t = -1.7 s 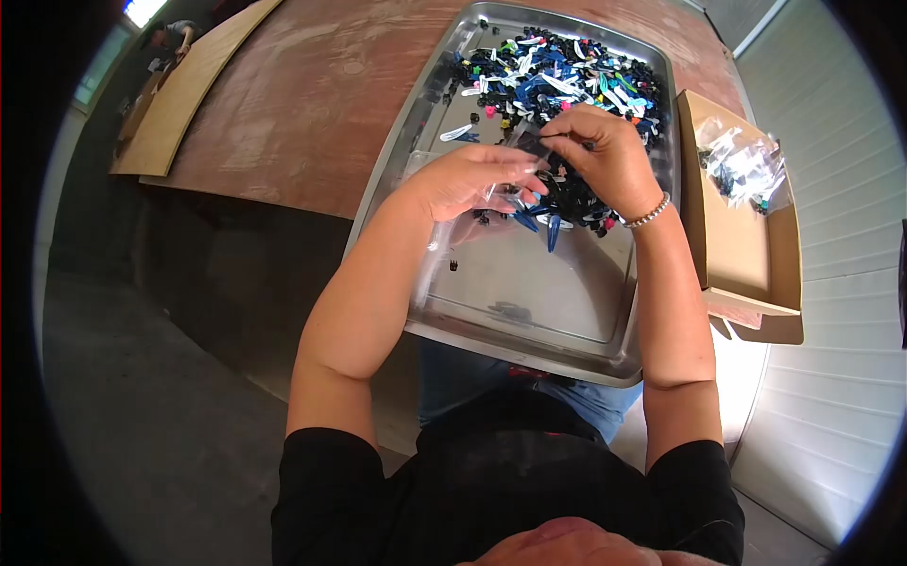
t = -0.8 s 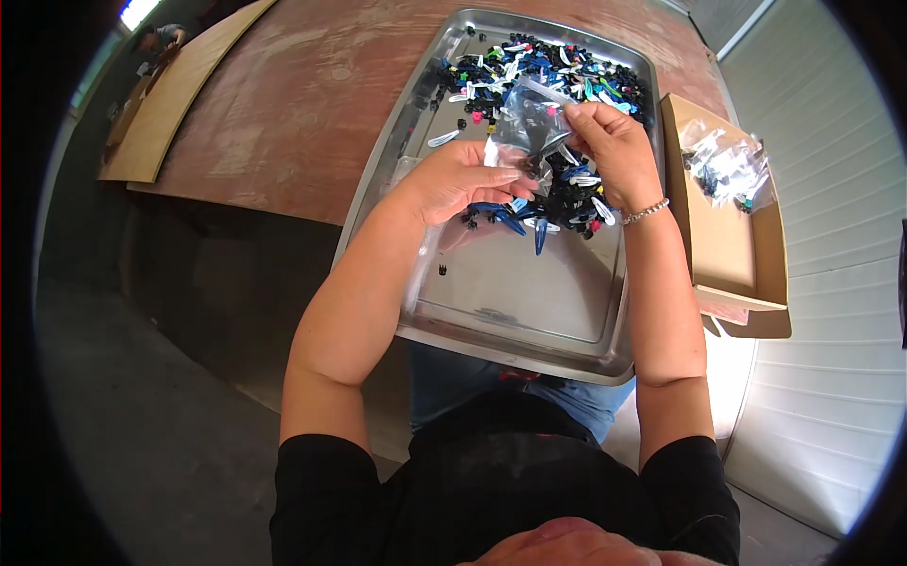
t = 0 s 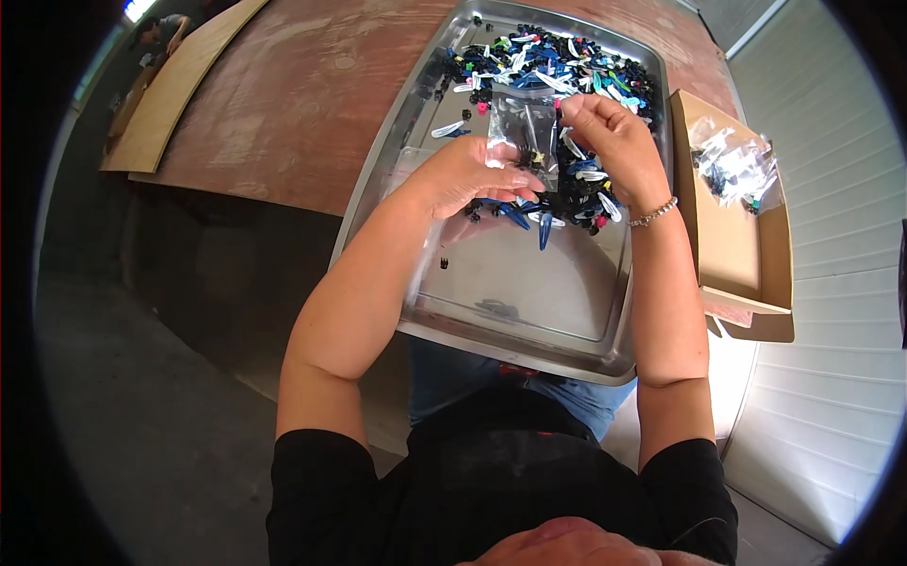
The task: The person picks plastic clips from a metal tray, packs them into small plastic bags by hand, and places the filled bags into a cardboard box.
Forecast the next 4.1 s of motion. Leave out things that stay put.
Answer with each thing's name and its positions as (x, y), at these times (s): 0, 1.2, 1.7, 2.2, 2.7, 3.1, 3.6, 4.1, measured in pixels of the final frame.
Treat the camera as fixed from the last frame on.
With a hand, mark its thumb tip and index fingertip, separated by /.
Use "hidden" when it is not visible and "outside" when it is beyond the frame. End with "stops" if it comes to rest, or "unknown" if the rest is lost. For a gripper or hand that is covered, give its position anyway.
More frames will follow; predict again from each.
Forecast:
small clear zip bag: (522, 130) (729, 159) hidden hidden hidden hidden hidden hidden
small clear zip bag: hidden hidden hidden (432, 218) (486, 163) (497, 148) (498, 156) (516, 141)
left hand: (530, 177)/(532, 170) (528, 173)/(533, 168) (476, 125)/(477, 124) (493, 149)/(490, 149) (488, 126)/(487, 133) (483, 137)/(484, 132) (492, 145)/(491, 144) (502, 151)/(495, 148)
right hand: (569, 102)/(561, 112) (747, 143)/(753, 137) (459, 231)/(448, 220) (451, 232)/(444, 223) (527, 147)/(532, 146) (552, 125)/(543, 116) (526, 135)/(524, 125) (533, 131)/(539, 104)

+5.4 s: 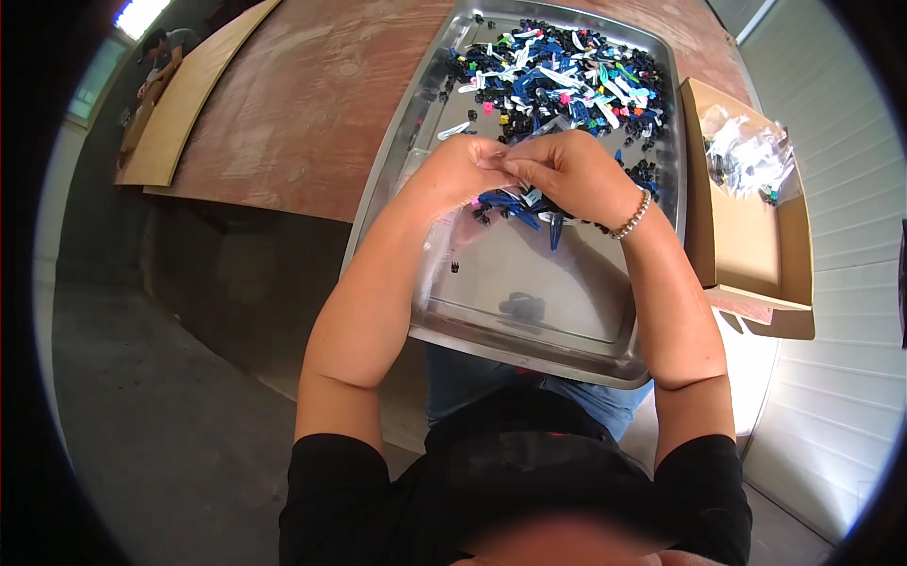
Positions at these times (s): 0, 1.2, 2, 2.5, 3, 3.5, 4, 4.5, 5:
small clear zip bag: (522, 153) (517, 139) (506, 136) (495, 130) (509, 142) (505, 138) (485, 122) (493, 124) (495, 124)
blue snap hair clip: hidden hidden (574, 144) (554, 133) (525, 131) (504, 149) (489, 134) (493, 136) (496, 137)
left hand: (510, 182)/(518, 171) (519, 174)/(522, 150) (519, 168)/(517, 148) (513, 162)/(510, 145) (523, 178)/(527, 157) (524, 173)/(526, 155) (508, 147)/(513, 136) (511, 151)/(513, 140) (514, 156)/(516, 145)
right hand: (517, 163)/(511, 156) (622, 122)/(623, 116) (573, 160)/(575, 150) (560, 131)/(554, 113) (550, 131)/(539, 109) (561, 114)/(554, 103) (597, 164)/(588, 150) (578, 162)/(576, 147) (578, 155)/(569, 139)

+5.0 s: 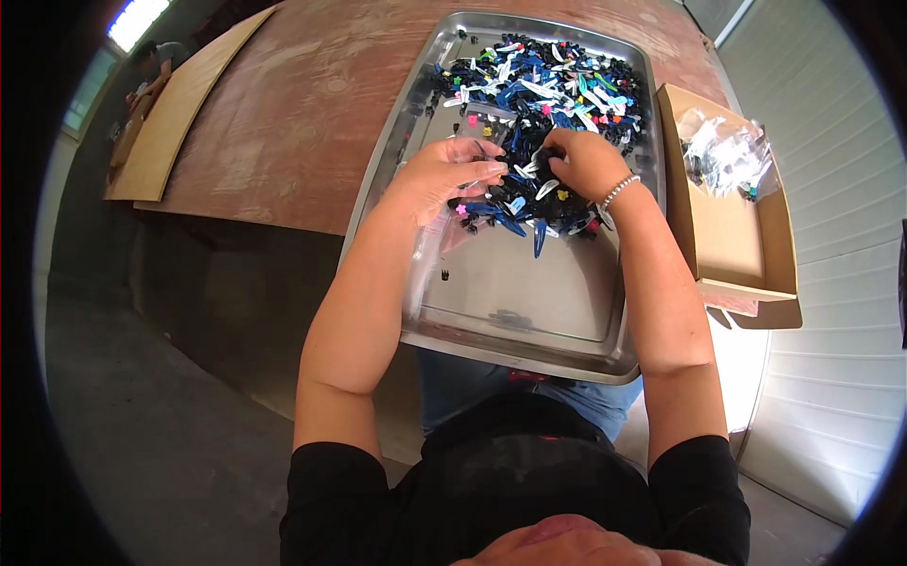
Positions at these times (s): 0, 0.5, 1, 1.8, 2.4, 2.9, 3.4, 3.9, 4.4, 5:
small clear zip bag: (480, 136) (483, 140) (495, 167) (485, 155) (524, 133) (707, 135) (708, 135) hidden hidden hidden
blue snap hair clip: (548, 153) (553, 132) (502, 162) hidden hidden hidden hidden hidden hidden hidden
left hand: (499, 165)/(500, 155) (501, 168)/(501, 158) (513, 195)/(519, 179) (484, 134)/(519, 153) (499, 145)/(521, 161) (507, 170)/(515, 169) (506, 167)/(514, 165) (459, 125)/(467, 128) (473, 135)/(478, 138) (474, 144)/(477, 147)
right hand: (560, 163)/(550, 148) (553, 141)/(555, 133) (514, 147)/(508, 133) (528, 119)/(520, 114) (549, 109)/(547, 116) (737, 109)/(734, 117) (731, 106)/(726, 110) (524, 151)/(518, 147) (448, 241)/(439, 229) (459, 224)/(460, 221)

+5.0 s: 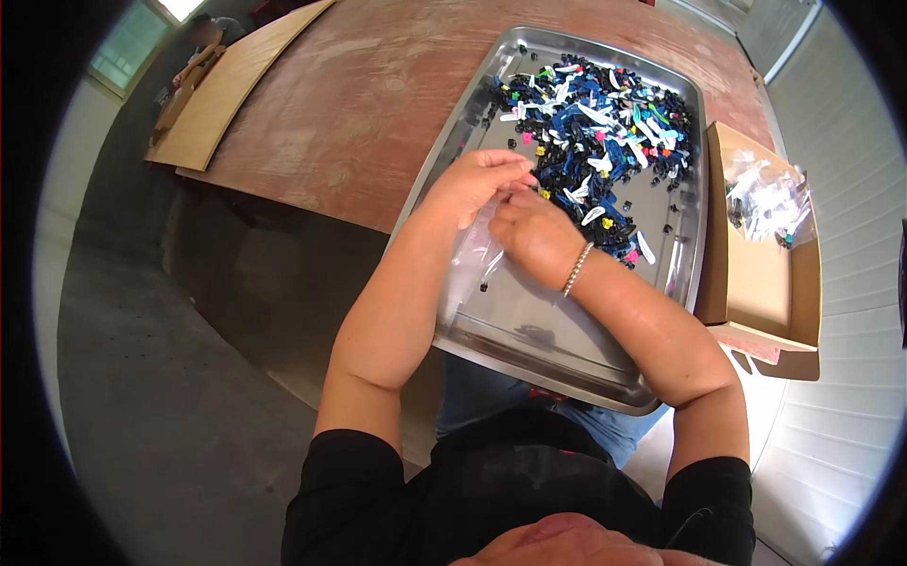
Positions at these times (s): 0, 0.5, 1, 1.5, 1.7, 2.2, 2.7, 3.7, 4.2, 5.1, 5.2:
small clear zip bag: (479, 246) (542, 196) (552, 190) (562, 182) (562, 186) (553, 177) (518, 141) (527, 144) (545, 196) (536, 151) (541, 155)
small pink flower clip: (507, 224) (507, 224) (507, 224) (507, 224) (507, 224) (507, 224) (507, 224) (523, 223) (550, 180) hidden hidden
small black claw clip: (483, 286) (483, 286) (483, 286) (483, 286) (483, 286) (483, 286) (483, 286) (483, 286) (483, 286) (485, 268) hidden
left hand: (528, 163)/(530, 166) (540, 182)/(542, 185) (544, 198)/(545, 193) (553, 214)/(558, 201) (559, 233)/(564, 212) (555, 220)/(558, 195) (532, 172)/(525, 157) (537, 180)/(530, 163) (556, 228)/(564, 205) (544, 189)/(546, 174) (544, 192)/(549, 181)
right hand: (505, 239)/(506, 236) (578, 176)/(578, 173) (567, 190)/(575, 185) (554, 202)/(550, 192) (546, 209)/(544, 201) (545, 204)/(548, 199) (515, 258)/(512, 223) (528, 231)/(523, 219) (563, 188)/(557, 173) (496, 268)/(490, 260) (522, 201)/(521, 194)

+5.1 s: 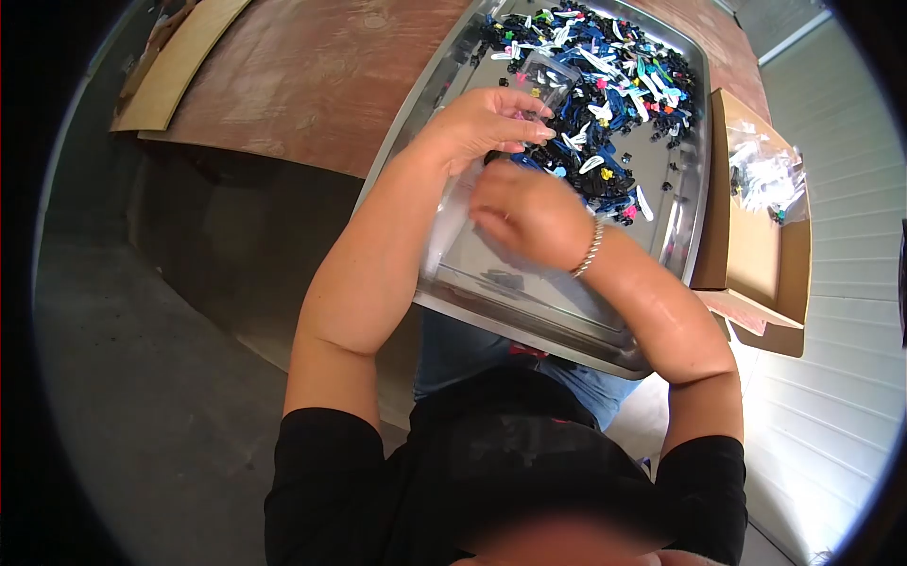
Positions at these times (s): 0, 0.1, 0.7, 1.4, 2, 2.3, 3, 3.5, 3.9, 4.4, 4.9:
small clear zip bag: (537, 91) (542, 95) (535, 85) (539, 93) (559, 107) (561, 130) (707, 120) (764, 170) (761, 162) hidden hidden
white snap hair clip: hidden hidden (579, 140) (577, 137) (620, 95) (573, 134) hidden hidden hidden hidden hidden
left hand: (545, 131)/(545, 117) (545, 135)/(548, 124) (544, 119)/(542, 111) (547, 128)/(545, 120) (553, 143)/(549, 129) (564, 162)/(566, 149) (561, 137)/(566, 138) (564, 142)/(565, 142) (559, 136)/(565, 136) (520, 95)/(521, 100) (530, 111)/(528, 113)
right hand: (487, 216)/(481, 207) (527, 140)/(527, 132) (589, 141)/(591, 127) (583, 152)/(585, 143) (603, 101)/(608, 96) (586, 113)/(586, 92) (731, 108)/(725, 117) (782, 163)/(775, 171) (780, 145)/(781, 140) (489, 210)/(476, 189) (481, 220)/(471, 209)

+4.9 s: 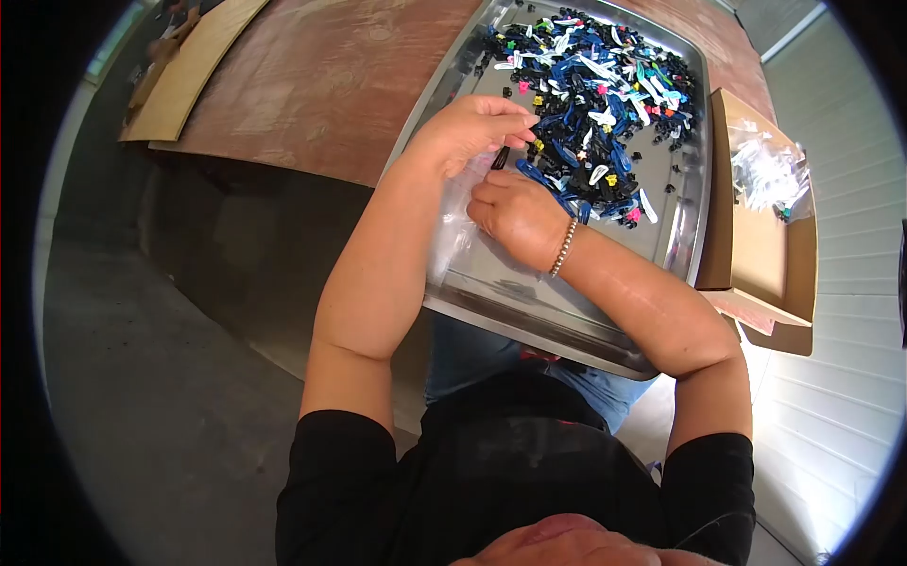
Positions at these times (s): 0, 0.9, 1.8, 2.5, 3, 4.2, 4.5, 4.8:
small clear zip bag: (458, 216) (544, 139) (564, 141) (551, 122) (552, 126) (559, 124) (545, 105) (544, 105)
left hand: (533, 119)/(532, 121) (544, 170)/(562, 144) (555, 194)/(577, 158) (556, 158)/(556, 141) (557, 160)/(556, 143) (565, 160)/(565, 145) (554, 139)/(555, 129) (553, 136)/(553, 129)
right hand: (488, 226)/(479, 215) (584, 149)/(563, 111) (555, 180)/(562, 185) (651, 149)/(658, 120) (639, 166)/(635, 139) (599, 114)/(595, 96) (627, 154)/(620, 143) (612, 158)/(613, 146)

